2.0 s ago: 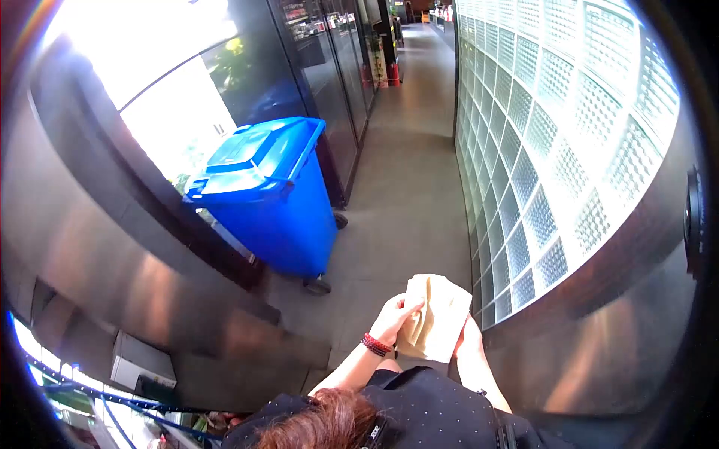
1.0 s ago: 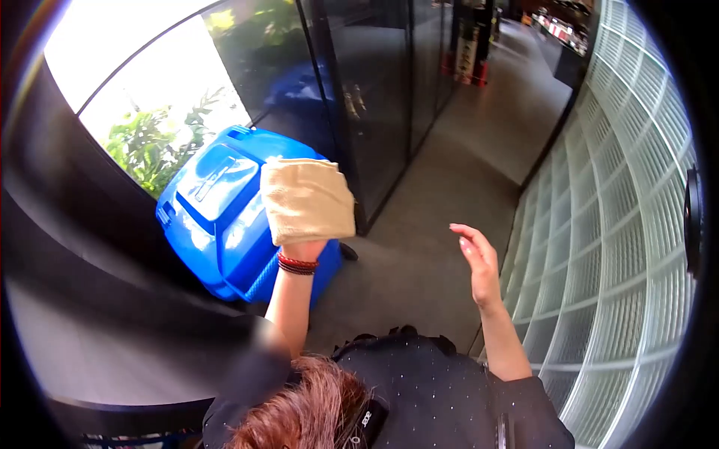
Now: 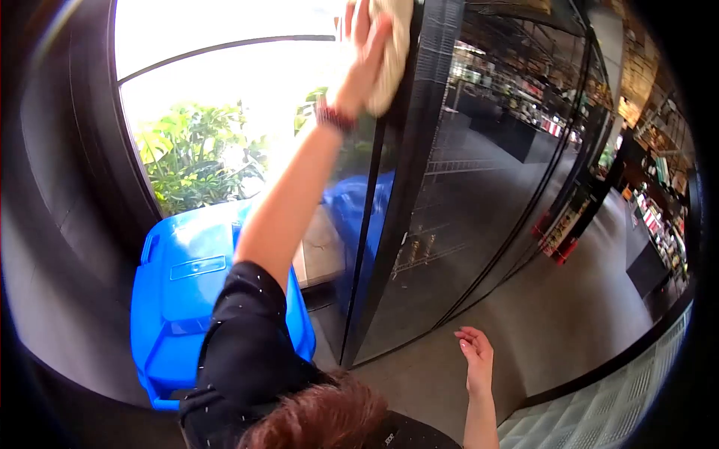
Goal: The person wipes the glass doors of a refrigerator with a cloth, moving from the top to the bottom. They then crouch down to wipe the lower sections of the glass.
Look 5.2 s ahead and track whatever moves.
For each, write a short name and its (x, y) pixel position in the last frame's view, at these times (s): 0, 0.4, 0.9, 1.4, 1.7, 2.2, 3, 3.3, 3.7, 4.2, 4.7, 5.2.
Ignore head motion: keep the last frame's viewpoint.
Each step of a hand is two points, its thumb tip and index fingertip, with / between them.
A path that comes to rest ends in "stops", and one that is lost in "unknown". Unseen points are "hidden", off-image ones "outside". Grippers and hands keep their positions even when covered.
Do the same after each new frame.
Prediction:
beige cleaning cloth: (388, 51) (349, 157) (356, 169) (321, 86) (330, 171) (311, 146) outside (384, 90) (437, 88) (402, 215) (380, 279) (435, 221)
left hand: (388, 27)/outside (351, 151)/(334, 129) (354, 167)/(337, 146) (322, 84)/(318, 71) (332, 167)/(319, 147) (309, 140)/(305, 134) outside (397, 97)/(377, 45) (453, 84)/(452, 25) outside (384, 273)/(364, 259) (439, 209)/(424, 192)
right hand: (462, 342)/(463, 329) (464, 296)/(457, 284) (394, 235)/(399, 195) (374, 212)/(383, 172) (380, 211)/(388, 171) (384, 213)/(388, 172) (375, 218)/(375, 190) (372, 213)/(389, 181) (409, 255)/(436, 216) (468, 269)/(481, 236) (480, 294)/(487, 267) (516, 302)/(524, 280)

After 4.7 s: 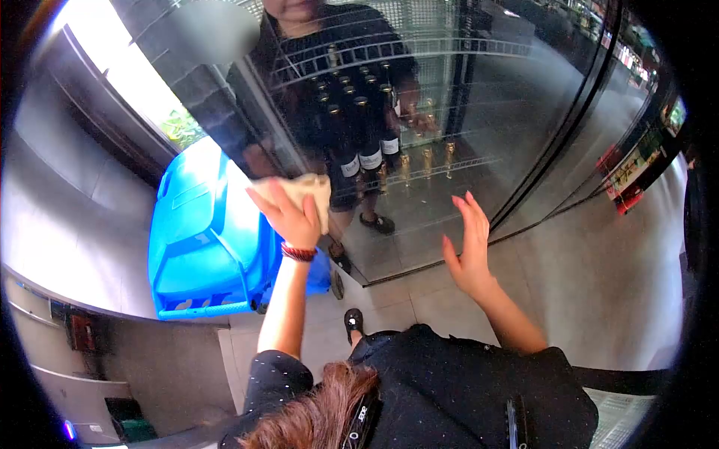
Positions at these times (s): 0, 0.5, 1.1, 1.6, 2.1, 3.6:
beige cleaning cloth: (295, 202) (272, 136) (479, 155) (584, 110) (582, 93) (621, 73)
left hand: (309, 194)/(266, 180) (280, 117)/(210, 110) (498, 160)/(498, 131) (595, 123)/(598, 102) (575, 86)/(584, 71) (586, 117)/(587, 89)
right hand: (450, 238)/(458, 200) (523, 260)/(540, 231) (555, 292)/(577, 273) (591, 262)/(610, 245) (611, 190)/(620, 169) (619, 74)/(620, 60)

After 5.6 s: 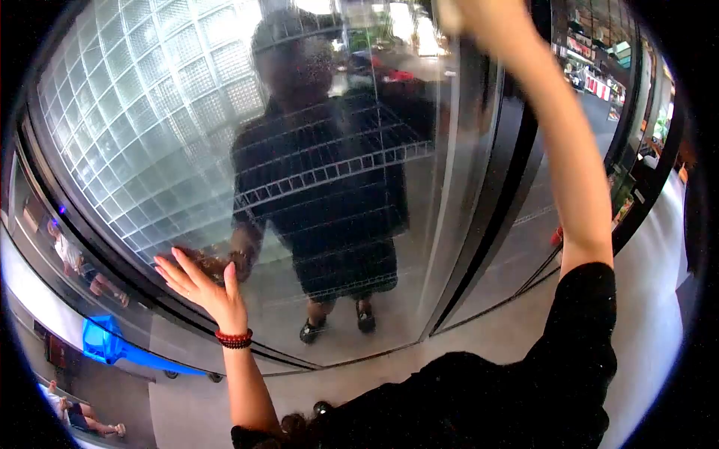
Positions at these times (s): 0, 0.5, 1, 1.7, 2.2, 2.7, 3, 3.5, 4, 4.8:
beige cleaning cloth: (452, 15) (402, 273) (391, 252) (212, 289) (247, 324) (413, 280) (417, 307) (273, 350) (304, 355) (458, 249)
left hand: (228, 259)/(173, 248) (231, 253)/(173, 244) (194, 297)/(163, 278) (166, 310)/(144, 291) (180, 297)/(150, 281) stops
right hand: outside (402, 278)/(389, 274) (378, 258)/(409, 240) (213, 293)/(205, 278) (247, 328)/(243, 318) (395, 279)/(414, 270) (412, 304)/(421, 299) (288, 348)/(282, 341) (316, 349)/(307, 343) (447, 256)/(468, 250)

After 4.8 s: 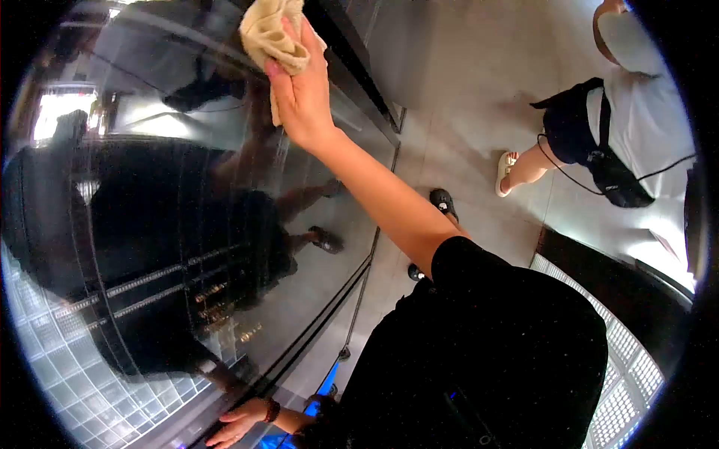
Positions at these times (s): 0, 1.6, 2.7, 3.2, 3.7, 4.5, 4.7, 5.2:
beige cleaning cloth: (277, 43) (332, 78) hidden (304, 75) (363, 139) (397, 146) (400, 150) (377, 157)
left hand: (220, 418)/(206, 442) (221, 418)/(206, 440) (200, 319)/(149, 343) (274, 371)/(252, 391) (302, 354)/(291, 372) (290, 363)/(281, 370) (290, 362)/(281, 370) (297, 367)/(288, 376)
right hand: (276, 64)/(290, 29) (320, 81)/(324, 64) unknown

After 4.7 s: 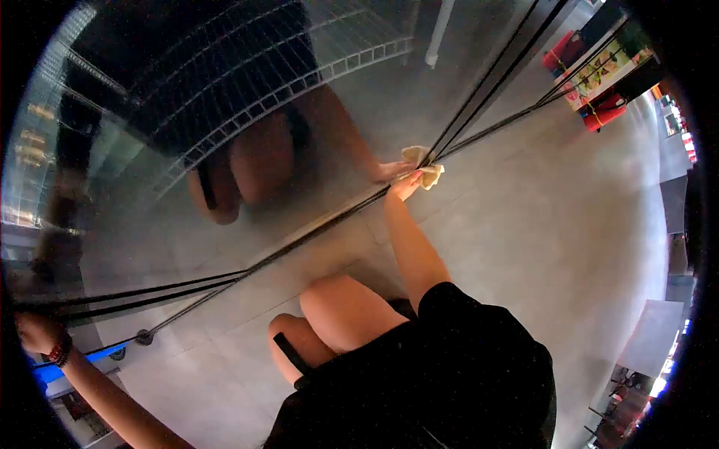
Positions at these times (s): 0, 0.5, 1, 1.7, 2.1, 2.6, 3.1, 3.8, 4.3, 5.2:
beige cleaning cloth: (426, 175) (462, 102) (416, 147) (381, 182) outside (315, 195) (285, 197) (217, 241) (172, 274) (275, 234)
right hand: (421, 170)/(421, 167) (431, 104)/(449, 96) unknown

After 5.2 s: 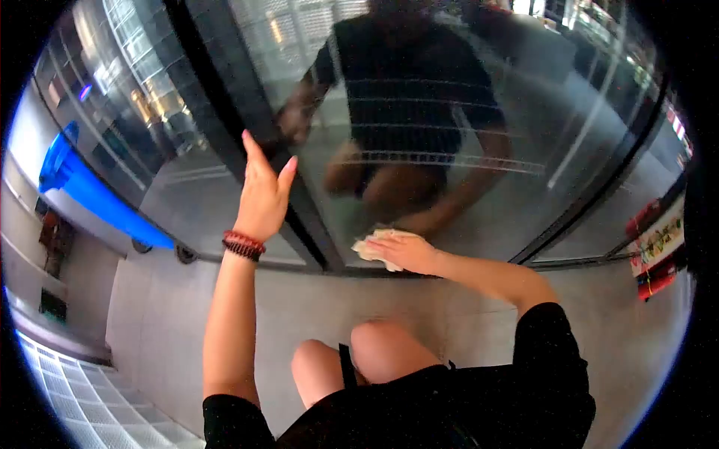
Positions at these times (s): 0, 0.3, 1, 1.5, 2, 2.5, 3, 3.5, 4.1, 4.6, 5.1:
beige cleaning cloth: (385, 248) (457, 26) hidden hidden hidden hidden hidden hidden hidden hidden hidden
left hand: (293, 162)/(246, 132) (288, 168)/(249, 134) outside unknown
right hand: (393, 254)/(374, 243) (477, 54)/(444, 22) unknown

